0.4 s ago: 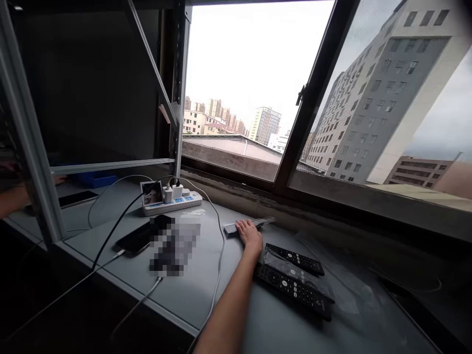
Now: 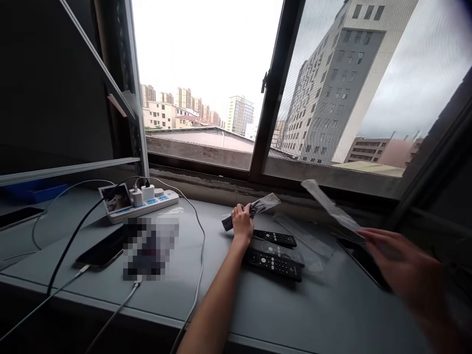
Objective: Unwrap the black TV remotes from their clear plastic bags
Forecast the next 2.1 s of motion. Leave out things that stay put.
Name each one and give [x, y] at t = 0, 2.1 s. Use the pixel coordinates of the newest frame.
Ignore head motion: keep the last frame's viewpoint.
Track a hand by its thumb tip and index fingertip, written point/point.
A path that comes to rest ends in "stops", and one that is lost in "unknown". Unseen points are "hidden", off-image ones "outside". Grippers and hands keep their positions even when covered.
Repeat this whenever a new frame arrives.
black TV remote: [237, 217] [279, 227]
clear plastic bag: [262, 205] [305, 234]
left hand: [248, 217]/[249, 204] [283, 234]/[293, 222]
right hand: [366, 243]/[360, 235] [307, 233]/[301, 235]

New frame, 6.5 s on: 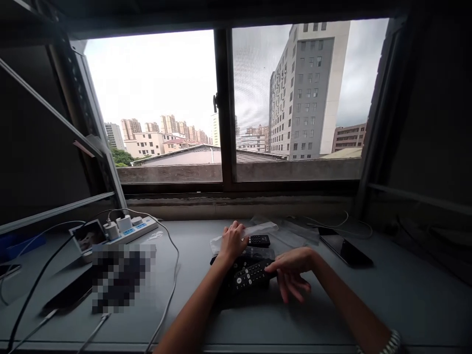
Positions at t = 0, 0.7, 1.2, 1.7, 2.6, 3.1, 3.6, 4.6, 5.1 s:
black TV remote: [249, 279] [253, 281] [253, 287] [253, 287] [253, 287] [250, 290] [252, 288] [246, 269] [230, 255]
black TV remote: [247, 266] [247, 266] [247, 266] [247, 266] [247, 266] [247, 266] [243, 276] [242, 263] [223, 252]
black remote in clear bag: [258, 254] [258, 254] [258, 254] [258, 254] [258, 254] [258, 254] [243, 254] [241, 248] [219, 239]
black TV remote: [258, 241] [258, 241] [258, 241] [258, 241] [258, 241] [258, 241] [258, 241] [244, 234] [217, 229]
clear plastic bag: [236, 237] [253, 233] [248, 239] [244, 236] [251, 237] [283, 223] [298, 223] [292, 235] [288, 233]
left hand: [245, 235]/[245, 232] [250, 237]/[251, 234] [248, 239]/[249, 233] [246, 238]/[244, 233] [253, 240]/[252, 232] [277, 263]/[271, 229] [272, 299]/[271, 247] [269, 279]/[255, 238] [246, 248]/[234, 233]
right hand: [264, 270]/[290, 304] [270, 286]/[298, 315] [261, 257]/[271, 266] [262, 278]/[264, 277] [259, 257]/[260, 255] [287, 215]/[283, 212] [305, 219]/[314, 213] [312, 221]/[310, 217] [306, 224]/[303, 223]

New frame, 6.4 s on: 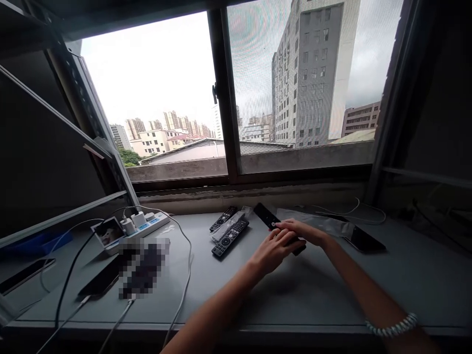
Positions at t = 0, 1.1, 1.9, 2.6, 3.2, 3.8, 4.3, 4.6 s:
black TV remote: [277, 227] [305, 204] [303, 207] [303, 205] [304, 203] [306, 204] [309, 202] [299, 207]
clear plastic bag: [299, 217] [299, 217] [299, 217] [299, 217] [299, 217] [295, 231] [299, 224] [287, 222]
left hand: [288, 249]/[305, 243] [293, 262]/[305, 254] [308, 275]/[315, 252] [309, 263]/[310, 240] [305, 239]/[298, 221] [290, 236]/[292, 237] [296, 227]/[294, 223] [255, 228]/[246, 220]
right hand: [276, 225]/[273, 234] [304, 199]/[297, 202] [301, 201]/[296, 203] [301, 200]/[296, 203] [304, 199]/[297, 201] [305, 199]/[300, 202] [307, 197]/[300, 199] [293, 208]/[293, 209]

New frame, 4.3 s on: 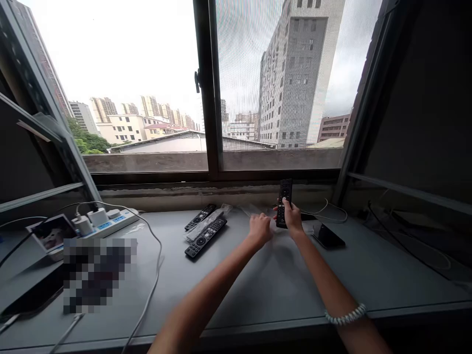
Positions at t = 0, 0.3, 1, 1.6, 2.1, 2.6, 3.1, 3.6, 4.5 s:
black TV remote: [284, 204] [275, 209] [280, 210] [272, 207] [266, 211] [268, 215] [259, 205] [262, 198] [261, 208]
clear plastic bag: [274, 225] [263, 223] [263, 223] [258, 220] [225, 218] [232, 209] [215, 225] [209, 237] [195, 251]
left hand: [271, 228]/[270, 224] [232, 229]/[223, 220] [225, 234]/[223, 227] [249, 242]/[240, 218] [222, 221]/[222, 226] [228, 230]/[242, 221] [244, 244]/[243, 231] [235, 230]/[232, 232] [231, 228]/[229, 217]
right hand: [283, 199]/[277, 201] [270, 209]/[269, 211] [277, 222]/[283, 213] [266, 221]/[269, 215] [259, 222]/[264, 209] [262, 211]/[261, 212] [262, 218]/[260, 199] [268, 210]/[268, 196] [279, 204]/[272, 203]

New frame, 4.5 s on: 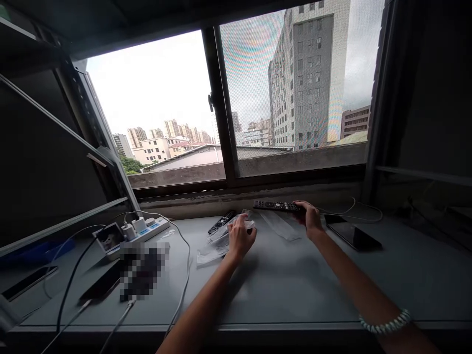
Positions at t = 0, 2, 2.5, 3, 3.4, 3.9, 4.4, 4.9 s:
black TV remote: [280, 207] [291, 221] [290, 218] [287, 220] [283, 223] [280, 226] stops
clear plastic bag: [220, 249] [229, 245] [224, 242] [226, 246] [222, 260] [221, 264] [222, 264] [224, 263]
left hand: [252, 228]/[249, 218] [258, 240]/[259, 243] [260, 233]/[258, 235] [266, 234]/[265, 225] [272, 239]/[265, 235] [271, 246]/[262, 240] [265, 245]/[263, 243] [272, 250]/[264, 247]
right hand: [298, 203]/[291, 202] [307, 211]/[303, 211] [308, 205]/[300, 207] [305, 203]/[298, 206] [296, 203]/[292, 208] [296, 202]/[290, 209] [297, 205]/[293, 211] [290, 208]/[299, 219]

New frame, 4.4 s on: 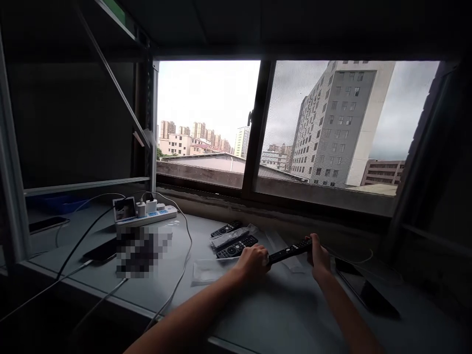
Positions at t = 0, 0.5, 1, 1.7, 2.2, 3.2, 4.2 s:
black TV remote: [289, 253] [289, 254] [288, 254] [291, 253] [293, 252] [286, 238] [298, 237]
clear plastic bag: [219, 269] [221, 269] [222, 260] [225, 258] [224, 261] [222, 268] [223, 273]
left hand: [268, 265]/[266, 263] [274, 273]/[265, 267] [276, 280]/[266, 263] [273, 278]/[270, 265] [280, 280]/[268, 265] [267, 260]/[263, 256] [262, 262]/[260, 255]
right hand: [311, 234]/[304, 240] [303, 236]/[310, 250] [302, 234]/[302, 241] [307, 233]/[306, 238] [308, 233]/[309, 237] [298, 238]/[302, 241] [298, 247]/[304, 239]

